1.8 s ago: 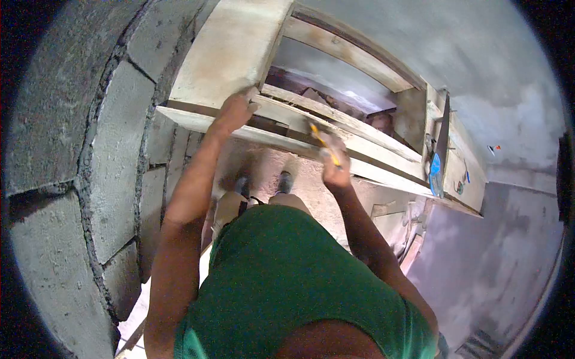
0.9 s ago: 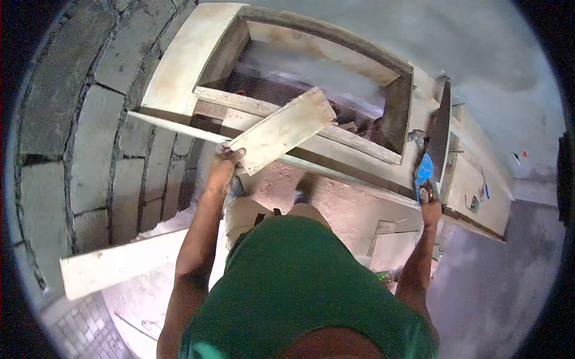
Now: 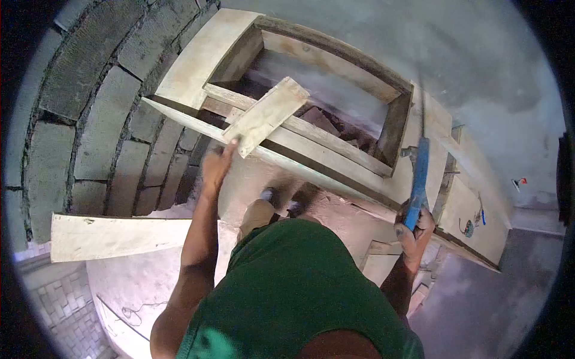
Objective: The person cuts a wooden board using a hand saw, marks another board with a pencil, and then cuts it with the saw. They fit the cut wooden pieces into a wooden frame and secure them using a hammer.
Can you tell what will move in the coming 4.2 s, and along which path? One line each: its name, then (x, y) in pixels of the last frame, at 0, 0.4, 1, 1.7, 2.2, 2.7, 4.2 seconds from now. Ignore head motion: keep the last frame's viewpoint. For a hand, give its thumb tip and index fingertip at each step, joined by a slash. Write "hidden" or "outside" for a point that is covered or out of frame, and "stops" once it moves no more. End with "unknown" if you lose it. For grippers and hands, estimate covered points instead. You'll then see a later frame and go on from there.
hand saw with blue handle: (422, 157) (229, 136) (315, 114) (338, 77) (304, 109) (298, 109) (295, 113)
short pale wooden board: (266, 116) (253, 106) (264, 119) (284, 102) (279, 111) (274, 119) (274, 121)
left hand: (236, 142)/(231, 149) (209, 105)/(233, 99) (246, 129)/(230, 131) (268, 122)/(258, 112) (266, 110)/(251, 107) (245, 94)/(246, 110) (255, 105)/(252, 109)
right hand: (395, 222)/(405, 208) (315, 210)/(309, 194) (365, 141)/(361, 144) (370, 118)/(361, 104) (350, 155)/(334, 138) (351, 159)/(333, 143) (354, 161)/(340, 135)

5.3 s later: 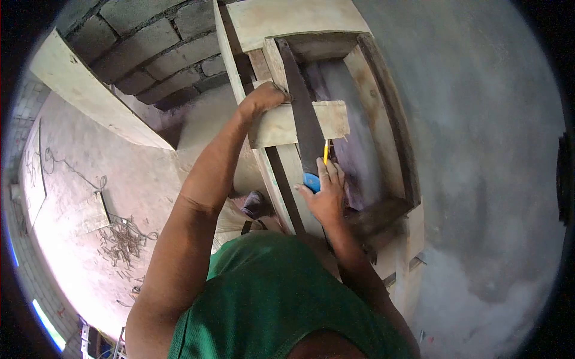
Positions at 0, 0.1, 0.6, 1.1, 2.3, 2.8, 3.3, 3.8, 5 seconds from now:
hand saw with blue handle: (307, 130) (309, 130) (309, 132) (309, 133) (304, 115) (303, 106) (310, 147) (308, 149) (304, 117)
short pale wooden board: (289, 125) (291, 124) (291, 124) (292, 125) (285, 125) (283, 126) (291, 124) (306, 121) (279, 127)
yellow pencil: (326, 153) (327, 153) (327, 151) (329, 152) (299, 134) (294, 129) (378, 170) (379, 211) (261, 14)
right hand: (303, 181)/(322, 157) (301, 183)/(322, 156) (308, 180)/(324, 156) (308, 180)/(324, 156) (294, 135)/(294, 119) (289, 123)/(293, 110) (374, 175)/(371, 175) (385, 225)/(388, 217) (306, 66)/(314, 65)

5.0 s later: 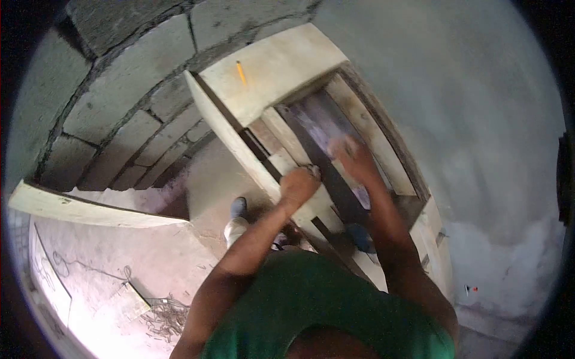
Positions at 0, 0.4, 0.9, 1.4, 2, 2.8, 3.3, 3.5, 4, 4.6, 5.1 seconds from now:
hand saw with blue handle: (334, 184) (342, 198) (428, 191) (382, 165) (389, 166) (376, 215) (381, 223) (371, 204) (365, 196) (367, 207) (435, 211)
short pale wooden board: (316, 199) (321, 194) (343, 182) (333, 215) (343, 202) (346, 205) (346, 204) (345, 204) (345, 206) (346, 206) (361, 169)
left hand: (317, 167)/(307, 176) (317, 165)/(307, 167) (339, 194)/(337, 187) (353, 254)/(350, 252) (334, 189)/(318, 183) (344, 187)/(323, 187) (345, 187)/(321, 186) (345, 187)/(323, 185) (346, 191)/(324, 187) (347, 189)/(327, 185) (376, 151)/(350, 140)
right hand: (332, 148)/(334, 140) (357, 255)/(370, 235) (410, 242)/(408, 238) (374, 209)/(375, 202) (400, 210)/(401, 205) (399, 251)/(397, 244) (408, 260)/(408, 247) (391, 243)/(389, 233) (383, 228)/(385, 216) (391, 237)/(392, 226) (451, 228)/(444, 205)

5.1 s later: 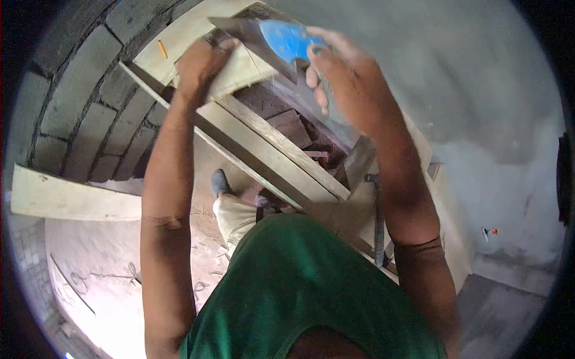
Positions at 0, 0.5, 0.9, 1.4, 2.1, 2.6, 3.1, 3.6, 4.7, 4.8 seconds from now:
hand saw with blue handle: (265, 38) (342, 30) (312, 65) (273, 97) (278, 109) (277, 106) (275, 102) (268, 94) (291, 120) (312, 129)
short pale wooden board: (238, 67) (316, 50) (294, 71) (268, 107) (258, 111) (257, 113) (263, 118) (265, 119) (257, 107) (258, 106)
left hand: (236, 40)/(218, 46) (267, 35)/(249, 42) (258, 70)/(239, 76) (255, 102)/(245, 98) (251, 98)/(242, 98) (252, 99)/(244, 101) (254, 97)/(247, 99) (256, 102)/(247, 106) (244, 103)/(229, 90) (245, 99)/(228, 90)
right hand: (316, 50)/(307, 37) (379, 75)/(369, 51) (334, 106)/(330, 87) (304, 144)/(307, 122) (319, 149)/(323, 132) (316, 141)/(323, 123) (312, 138)/(321, 127) (300, 131)/(306, 122) (353, 169)/(349, 136) (382, 181)/(376, 151)

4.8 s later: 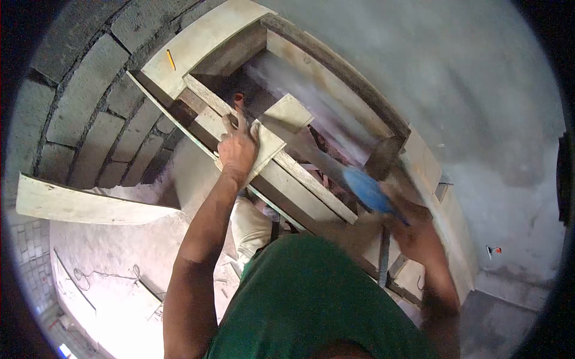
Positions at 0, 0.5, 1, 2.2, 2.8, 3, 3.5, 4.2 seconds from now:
hand saw with blue handle: (323, 162) (303, 151) (289, 149) (325, 162) (325, 161) (287, 141) (290, 142) (296, 147)
short pale wooden board: (269, 137) (279, 154) (266, 146) (274, 139) stops
left hand: (255, 122)/(237, 112) (264, 127)/(253, 115) (262, 84)/(247, 75) (294, 114)/(296, 103) stops
right hand: (390, 218)/(387, 188) (346, 188)/(342, 159) (331, 200)/(331, 170) (395, 219)/(391, 183) (391, 216)/(386, 182) (330, 180)/(326, 155) (333, 182)/(332, 159) (347, 194)/(340, 163)

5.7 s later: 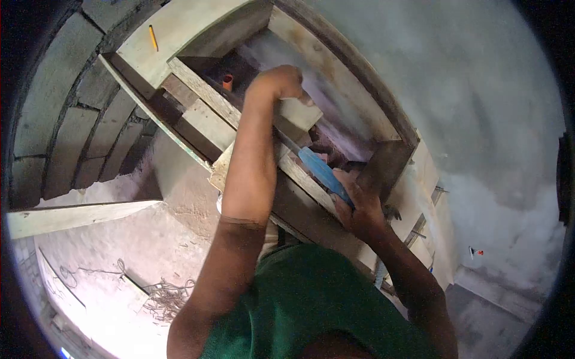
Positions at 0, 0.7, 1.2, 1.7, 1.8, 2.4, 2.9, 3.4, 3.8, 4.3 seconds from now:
hand saw with blue handle: (296, 150) (297, 144) (290, 140) (302, 158) (296, 158) (333, 201) (312, 185) (362, 217) (309, 178) (325, 188)
short pale wooden board: (280, 130) (280, 134) (267, 135) (271, 140) (265, 138) (263, 138) (269, 148) (267, 136) (272, 144) (272, 135)
left hand: (305, 104)/(294, 87) (309, 105)/(305, 89) (247, 99)/(229, 91) (255, 131)/(252, 124) (241, 123)/(235, 120) (247, 115)/(230, 120) (248, 113)/(231, 113) (245, 121)/(239, 111) (250, 122)/(245, 114) (254, 124)/(250, 111)
right hand: (337, 196)/(337, 172) (342, 198)/(342, 167) (333, 190)/(335, 158) (332, 210)/(339, 173) (327, 203)/(329, 170) (379, 250)/(384, 218) (351, 223)/(357, 192) (414, 264)/(418, 233) (337, 210)/(347, 180) (346, 230)/(353, 196)

